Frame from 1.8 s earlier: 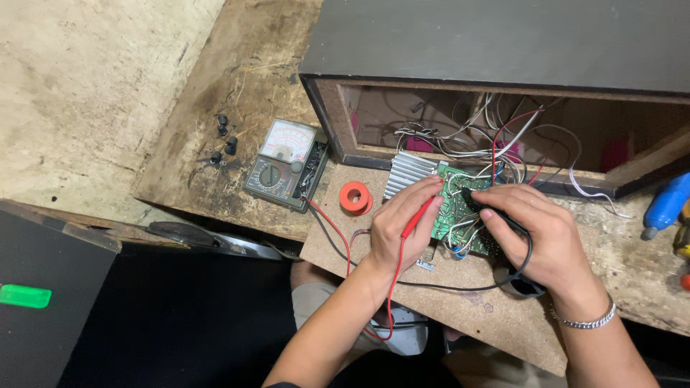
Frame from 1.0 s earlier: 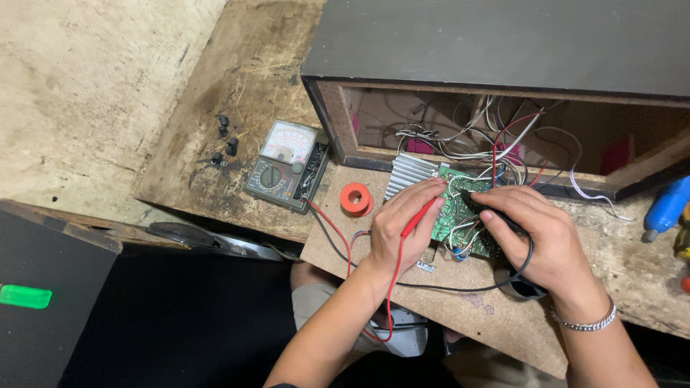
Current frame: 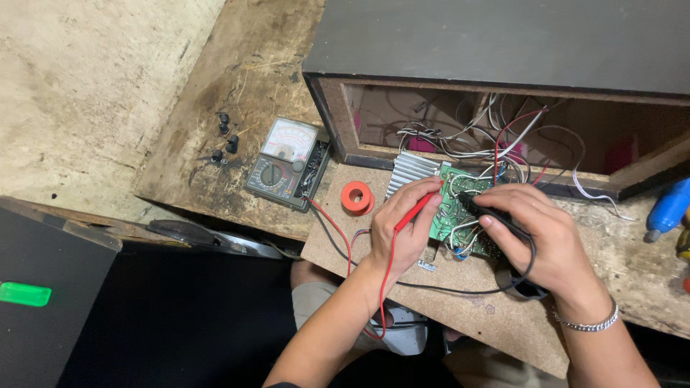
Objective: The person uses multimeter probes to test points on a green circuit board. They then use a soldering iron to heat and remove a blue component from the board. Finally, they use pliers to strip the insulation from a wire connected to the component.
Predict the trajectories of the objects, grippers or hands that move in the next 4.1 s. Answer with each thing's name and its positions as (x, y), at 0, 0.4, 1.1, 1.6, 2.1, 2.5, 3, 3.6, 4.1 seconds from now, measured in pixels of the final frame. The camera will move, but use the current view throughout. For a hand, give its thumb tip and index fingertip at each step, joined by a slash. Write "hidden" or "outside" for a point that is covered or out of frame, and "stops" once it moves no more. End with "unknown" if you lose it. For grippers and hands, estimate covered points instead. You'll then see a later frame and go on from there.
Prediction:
black multimeter probe: (489, 213) (485, 231) (488, 231) (491, 233) (492, 233) (491, 233) (504, 227) (514, 285) (500, 326)
right hand: (483, 220)/(477, 204) (475, 236)/(469, 229) (473, 240)/(469, 227) (476, 240)/(467, 230) (476, 239)/(468, 231) (476, 241)/(468, 233) (485, 226)/(480, 222) (494, 282)/(491, 266) (477, 314)/(474, 307)

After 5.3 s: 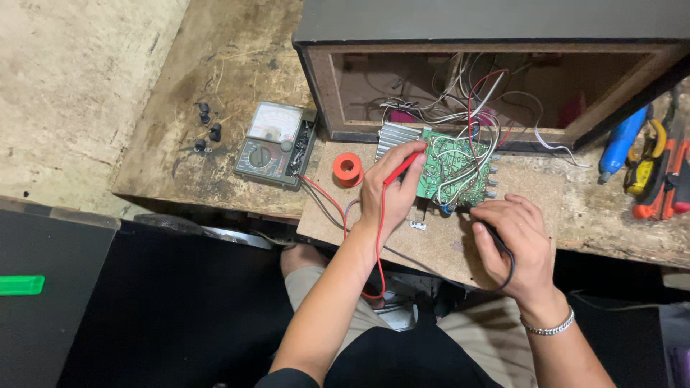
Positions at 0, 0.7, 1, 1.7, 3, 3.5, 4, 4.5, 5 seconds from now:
red multimeter probe: (401, 168) (402, 168) (403, 167) (451, 292) hidden hidden hidden hidden hidden
black multimeter probe: (491, 232) (484, 232) (482, 241) (524, 226) hidden hidden hidden hidden hidden
orange soldering iron: hidden hidden hidden hidden hidden hidden (623, 299) (530, 284) (519, 282)
left hand: (422, 157)/(426, 147) (423, 157)/(425, 147) (422, 157)/(426, 146) (430, 278)/(458, 247) (463, 204)/(453, 196) (460, 207)/(450, 200) (455, 208)/(446, 204) (448, 208)/(440, 208) (446, 207)/(437, 210)
right hand: (474, 225)/(469, 216) (470, 227)/(466, 220) (466, 238)/(456, 218) (520, 232)/(510, 209) unknown

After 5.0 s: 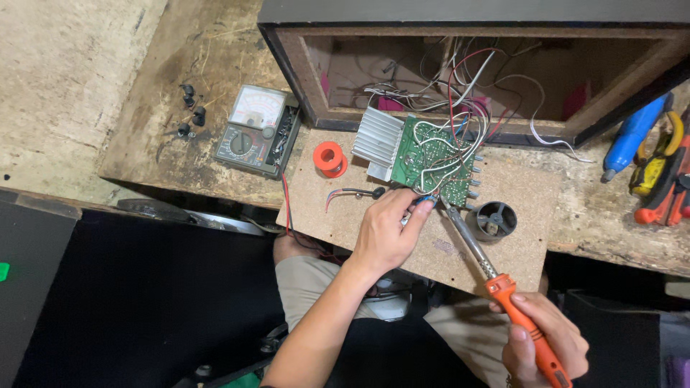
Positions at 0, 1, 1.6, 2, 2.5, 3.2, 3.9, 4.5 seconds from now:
red and black wire: (451, 92) (451, 92) (458, 106) (454, 108) (449, 115) stops
left hand: (427, 205)/(420, 206) (441, 211)/(435, 207) (442, 189)/(434, 184) (448, 189)/(429, 187) (432, 190)/(419, 197) (426, 193)/(420, 194) stops
right hand: (522, 326)/(520, 300) (514, 329)/(515, 304) (511, 334)/(511, 305) (517, 340)/(518, 311) (520, 341)/(519, 311) (524, 336)/(524, 303) (522, 329)/(519, 297) (517, 324)/(516, 295)

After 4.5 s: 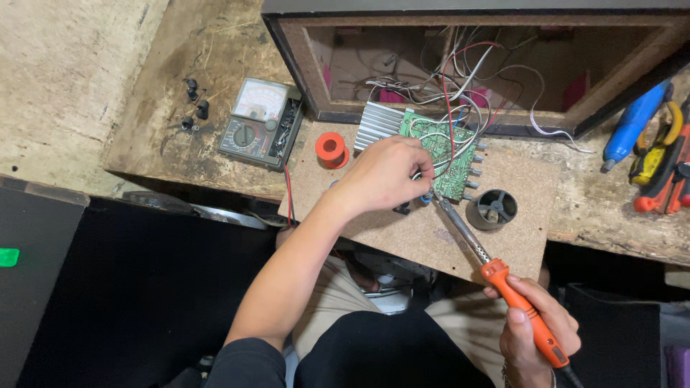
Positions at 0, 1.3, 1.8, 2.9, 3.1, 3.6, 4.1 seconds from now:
orange soldering iron: (495, 272) (495, 272) (494, 272) (495, 265) (500, 265) (581, 291) (638, 296)
red and black wire: (447, 105) (446, 105) (446, 105) (446, 104) (446, 103) (460, 163) (525, 146)
left hand: (425, 181)/(424, 181) (420, 184)/(421, 180) (420, 187)/(421, 181) (420, 182)/(422, 179) (421, 178)/(423, 176) (431, 248)/(428, 246) (434, 174)/(422, 156)
right hand: (515, 306)/(515, 279) (516, 308)/(515, 278) (515, 308)/(515, 279) (526, 301)/(515, 271) (531, 305)/(523, 271) (623, 333)/(595, 301) (682, 372)/(671, 316)

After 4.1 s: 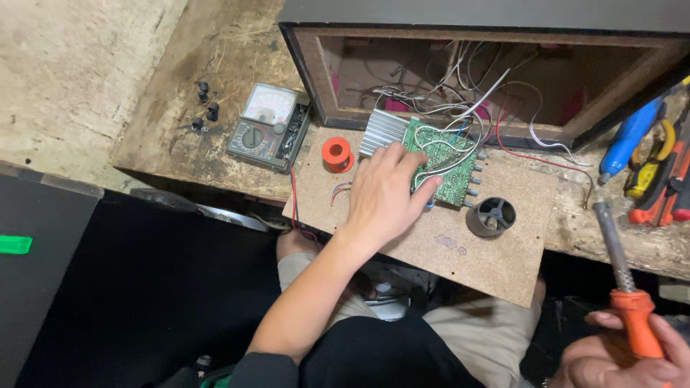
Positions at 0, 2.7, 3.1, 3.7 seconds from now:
left hand: (438, 179)/(426, 161) (369, 187)/(320, 154) (430, 214)/(414, 200) (429, 206)/(420, 192)

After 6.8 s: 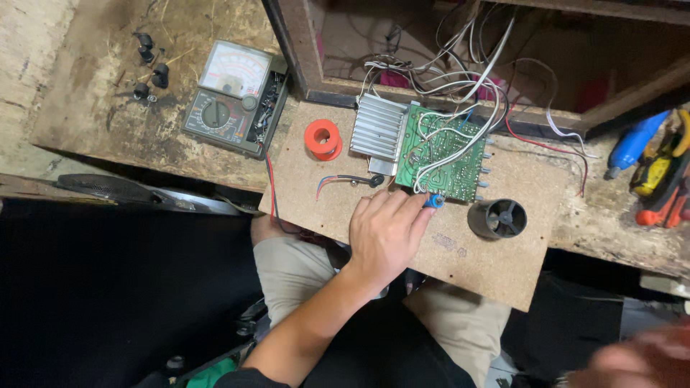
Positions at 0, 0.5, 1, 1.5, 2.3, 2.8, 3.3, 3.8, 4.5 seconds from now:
orange soldering iron: hidden (514, 293) (514, 289) (511, 288) (515, 291) (545, 309) (567, 319) (560, 330) (532, 353)
blue cylindrical component: (433, 200) (427, 206) (428, 207) (427, 206) (427, 208) (418, 259) (426, 280) (425, 266) (422, 250)
left hand: (432, 208)/(426, 200) (426, 214)/(421, 201) (427, 214)/(421, 201) (427, 214)/(421, 201) (427, 216)/(421, 201) (418, 264)/(419, 249) (425, 289)/(420, 268) (421, 283)/(418, 256) (415, 266)/(414, 243)
right hand: outside/(672, 322) (536, 329)/(542, 299) (536, 325)/(544, 297) (535, 324)/(539, 295) (538, 330)/(544, 299) (573, 363)/(577, 325) outside/(600, 337) outside/(594, 346) outside/(563, 365)

